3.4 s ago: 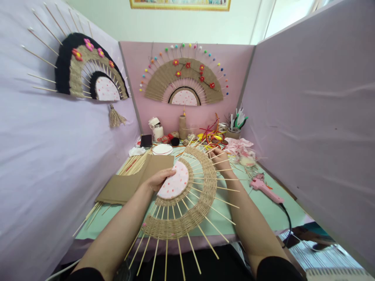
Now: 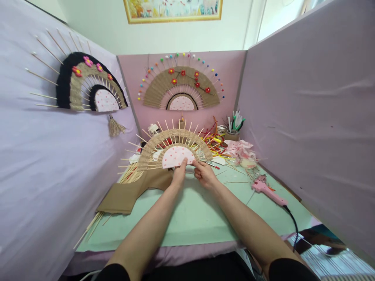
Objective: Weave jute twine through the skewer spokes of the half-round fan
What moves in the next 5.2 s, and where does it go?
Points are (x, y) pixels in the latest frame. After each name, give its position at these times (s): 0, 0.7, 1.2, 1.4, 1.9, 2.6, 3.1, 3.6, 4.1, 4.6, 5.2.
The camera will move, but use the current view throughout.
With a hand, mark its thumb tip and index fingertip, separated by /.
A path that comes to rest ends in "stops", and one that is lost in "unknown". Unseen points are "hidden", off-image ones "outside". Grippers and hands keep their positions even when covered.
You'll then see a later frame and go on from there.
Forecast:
half-round woven fan with skewer spokes: hidden (159, 143) (159, 143) (159, 143) (157, 143) (159, 144) (164, 145) (167, 147) (162, 147) stops
loose coil of jute twine: (196, 171) (206, 177) (207, 177) (207, 177) (206, 177) (206, 177) (207, 179) (207, 179) (206, 177) (207, 178) (197, 175)
right hand: (193, 161)/(197, 165) (214, 149)/(213, 151) (219, 148)/(218, 150) (218, 149)/(217, 151) (210, 153)/(210, 155) (209, 154)/(206, 156) (198, 167)/(199, 171) (197, 169)/(197, 171) (205, 165)/(203, 167) (213, 164)/(211, 165) (197, 175)/(193, 173)

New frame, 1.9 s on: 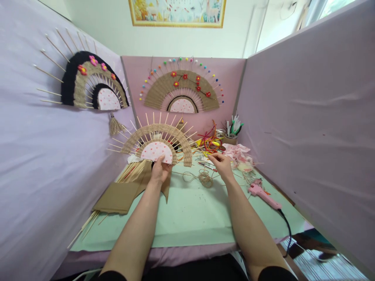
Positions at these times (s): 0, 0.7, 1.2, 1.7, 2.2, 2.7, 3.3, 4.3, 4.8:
half-round woven fan with skewer spokes: (158, 144) (159, 144) (165, 145) (167, 148) (163, 147) (162, 148) (162, 148) (163, 149) (166, 150)
loose coil of jute twine: (205, 179) (205, 179) (206, 181) (206, 181) (205, 179) (206, 179) (196, 177) (204, 179) (205, 178)
left hand: (165, 155)/(165, 152) (165, 155)/(165, 152) (168, 156)/(170, 152) (176, 160)/(176, 154) (175, 160)/(176, 156) (177, 160)/(176, 156) (176, 159)/(175, 155) stops
right hand: (210, 155)/(209, 158) (209, 157)/(206, 158) (198, 169)/(199, 172) (197, 170)/(196, 173) (204, 167)/(202, 168) (212, 166)/(211, 167) (196, 177)/(192, 175) (204, 170)/(211, 175) (206, 169)/(207, 172)

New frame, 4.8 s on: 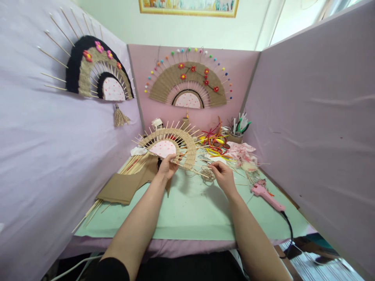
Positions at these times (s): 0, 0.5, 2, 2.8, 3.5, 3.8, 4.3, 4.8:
half-round woven fan with skewer spokes: (169, 144) (183, 149) (178, 147) (172, 146) (177, 148) (178, 149) (182, 152) (186, 155)
left hand: (176, 155)/(177, 152) (187, 161)/(191, 159) (183, 160)/(186, 157) (178, 157)/(179, 155) (179, 159)/(182, 156) (180, 159)/(184, 157) (185, 162)/(191, 160) (189, 165)/(197, 163)
right hand: (210, 166)/(210, 169) (204, 169)/(203, 173) (210, 165)/(211, 174) (221, 164)/(220, 162) (218, 165)/(218, 163) (212, 167)/(212, 165) (212, 163)/(213, 167) (204, 169)/(202, 172)

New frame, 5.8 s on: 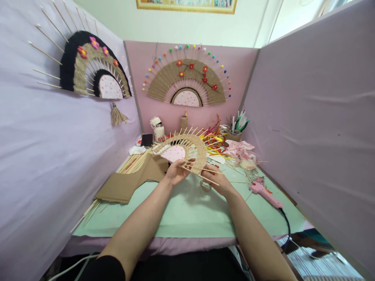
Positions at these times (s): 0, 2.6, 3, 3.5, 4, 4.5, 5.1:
half-round woven fan with skewer spokes: (180, 151) (181, 151) (190, 156) (190, 156) (172, 145) (180, 150) (185, 153)
loose coil of jute twine: (206, 184) (210, 175) (206, 179) (202, 181) (210, 176) stops
left hand: (185, 161)/(194, 158) (175, 159)/(183, 157) (182, 161)/(195, 156) (185, 164)/(199, 159) (168, 153)/(173, 154) (174, 158)/(184, 156) (177, 164)/(191, 160)
right hand: (202, 172)/(199, 171) (211, 164)/(211, 164) (200, 171)/(200, 177) (197, 174)/(197, 178) (242, 155)/(236, 161) (218, 157)/(216, 156) (208, 156)/(209, 159)

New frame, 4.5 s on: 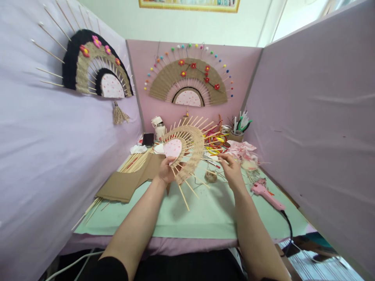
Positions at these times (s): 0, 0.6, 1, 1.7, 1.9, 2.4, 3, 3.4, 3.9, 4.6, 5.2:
half-round woven fan with skewer spokes: (181, 149) (186, 152) (185, 152) (180, 150) (181, 152) (185, 155) (176, 156) (172, 155) (175, 158) (180, 161) (176, 158)
left hand: (175, 158)/(186, 155) (178, 163)/(192, 159) (176, 162)/(190, 158) (172, 160)/(184, 157) (172, 161)/(184, 158) (175, 162)/(189, 166) (166, 164)/(172, 162) (163, 161)/(169, 158) unknown
right hand: (219, 157)/(217, 155) (210, 156)/(210, 159) (217, 155)/(219, 159) (224, 150)/(224, 155) (223, 150)/(222, 155) (216, 152)/(218, 157) (205, 160)/(206, 163) (206, 158)/(207, 162) (210, 155)/(209, 159) (206, 158)/(207, 161) (207, 158)/(210, 162)

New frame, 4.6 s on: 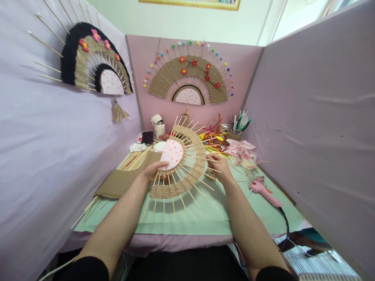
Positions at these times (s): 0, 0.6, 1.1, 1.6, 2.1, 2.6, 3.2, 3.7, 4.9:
left hand: (168, 163)/(175, 161) (163, 156)/(173, 156) (165, 156)/(171, 156) (165, 157)/(171, 157) (169, 161)/(173, 162) (171, 162)/(175, 163) (173, 166)/(176, 161) (171, 166)/(174, 160) (167, 164)/(171, 159)
right hand: (206, 156)/(207, 160) (207, 157)/(210, 161) (213, 157)/(213, 160) (217, 153)/(218, 156) (213, 155)/(213, 157) (213, 155)/(214, 158) (215, 155)/(219, 161) (214, 159)/(212, 162) (221, 155)/(221, 156)

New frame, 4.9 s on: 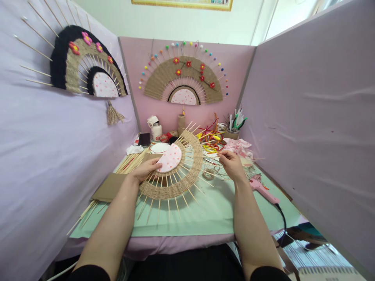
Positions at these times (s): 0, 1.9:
half-round woven fan with skewer spokes: (176, 164) (191, 163)
left hand: (164, 166)/(168, 160) (181, 169)/(182, 160)
right hand: (217, 155)/(217, 155) (211, 158)/(208, 158)

